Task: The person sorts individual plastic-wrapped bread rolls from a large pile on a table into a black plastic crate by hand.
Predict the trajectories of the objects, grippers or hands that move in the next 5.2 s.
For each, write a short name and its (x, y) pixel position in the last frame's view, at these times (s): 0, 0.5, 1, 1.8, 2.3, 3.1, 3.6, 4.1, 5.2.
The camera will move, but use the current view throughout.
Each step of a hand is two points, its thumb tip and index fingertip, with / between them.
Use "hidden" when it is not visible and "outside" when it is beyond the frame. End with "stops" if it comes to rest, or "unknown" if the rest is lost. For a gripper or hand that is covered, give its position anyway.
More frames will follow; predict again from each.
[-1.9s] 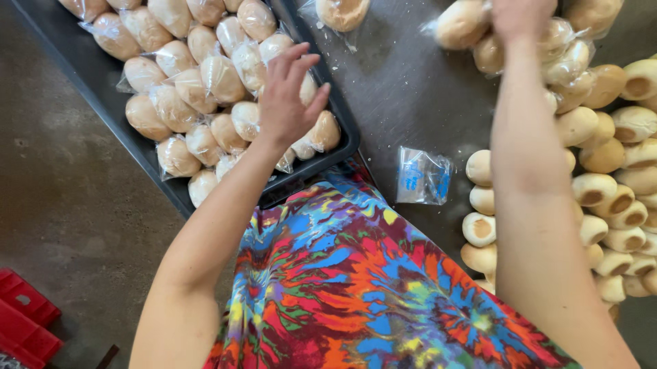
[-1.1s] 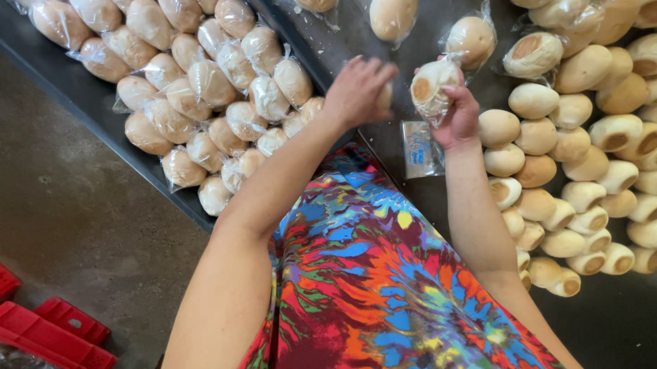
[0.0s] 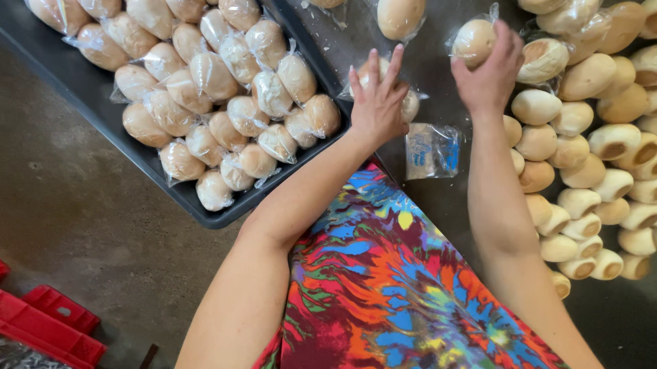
wrapped tan bread roll: (369, 78) (319, 60) hidden hidden hidden hidden hidden hidden hidden
wrapped white roll with brown patch: (404, 105) (389, 63) hidden hidden hidden hidden hidden hidden hidden
wrapped round golden roll: (474, 43) (348, 67) (107, 37) (126, 58) (139, 73) (139, 73) (139, 73) (139, 73) hidden
wrapped oval golden roll: (400, 15) (400, 15) (400, 15) (400, 15) (438, 9) (382, 62) (368, 59) (372, 57) hidden
wrapped pale bread roll: hidden hidden hidden hidden hidden outside (400, 86) (406, 90) outside
wrapped white roll with oval brown patch: (541, 60) (541, 60) (541, 60) (541, 60) (541, 60) (541, 60) (541, 60) (498, 78) (288, 156)
left hand: (403, 130)/(399, 91) (364, 84)/(334, 50) (129, 34)/(77, 39) (159, 72)/(104, 42) (341, 98)/(331, 60) (379, 96)/(400, 73) (400, 104)/(398, 64) (399, 116)/(395, 73) (210, 7)/outside
right hand: (456, 67)/(490, 33) (406, 64)/(386, 36) unknown

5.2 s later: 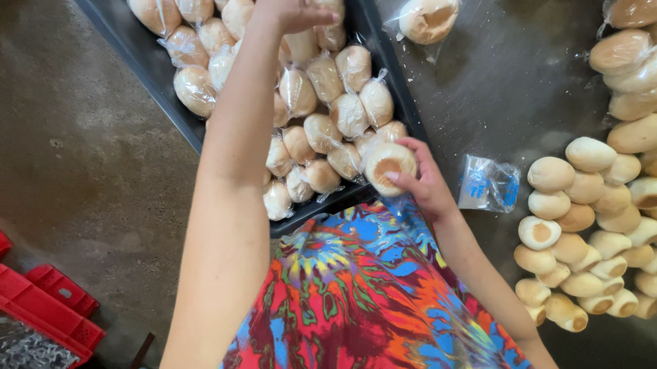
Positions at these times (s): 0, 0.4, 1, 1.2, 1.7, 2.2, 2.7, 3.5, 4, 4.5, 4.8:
wrapped white roll with oval brown patch: (390, 168) (375, 164) outside (351, 8) (344, 7) (340, 10) (342, 18) hidden hidden hidden hidden
wrapped cream bread roll: hidden hidden hidden hidden hidden hidden hidden hidden hidden outside (500, 53)
left hand: (337, 20)/(317, 9) (340, 28)/(324, 1) (336, 34)/outside (334, 34)/outside (331, 37)/outside (329, 32)/outside (328, 42)/outside (374, 13)/outside (332, 116)/(318, 88) (287, 123)/(283, 113) (388, 111)/(385, 97)
right hand: (393, 176)/(398, 141) (381, 170)/(378, 138) outside (357, 31)/outside outside outside outside (441, 146)/(438, 137) unknown

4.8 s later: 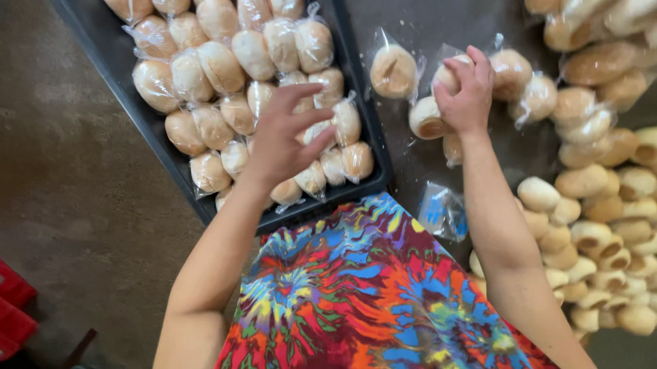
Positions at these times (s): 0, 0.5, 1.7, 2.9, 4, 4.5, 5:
wrapped pale roll with brown base: (429, 117) (408, 112) (390, 109) (375, 91) (88, 35) hidden hidden
wrapped browned bread roll: (454, 148) (434, 133) (402, 146) (404, 130) hidden hidden hidden
wrapped cream bread roll: (454, 75) (427, 77) (427, 77) (427, 77) (138, 29) hidden hidden
left hand: (330, 131)/(327, 117) (401, 133)/(417, 86) (393, 133)/(385, 88) (393, 151)/(402, 111) (153, 42)/(95, 24) (164, 54)/(115, 2) (204, 81)/(169, 48)
right hand: (441, 83)/(450, 63) (419, 147)/(452, 121) (420, 154)/(430, 140) (425, 115)/(452, 96) (166, 16)/(172, 23) (161, 24)/(187, 12) (384, 57)/(392, 26)

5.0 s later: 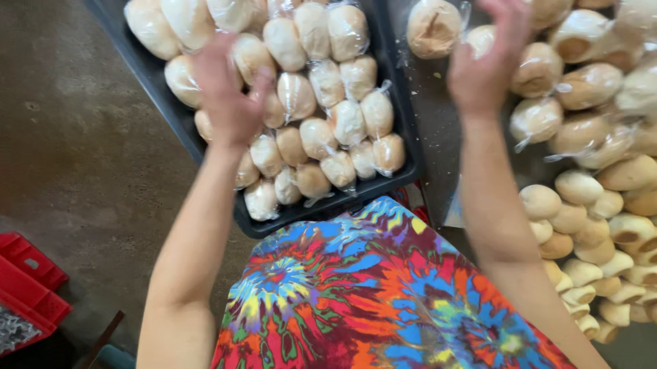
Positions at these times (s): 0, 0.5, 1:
wrapped round white roll: (479, 43) (462, 114) (470, 128)
wrapped round brown roll: (536, 69) (519, 100) (551, 127)
left hand: (266, 74)/(235, 41) (469, 143)/(460, 92) (461, 160)/(477, 113)
right hand: (464, 41)/(480, 5) (505, 120)/(527, 90) (536, 141)/(555, 103)

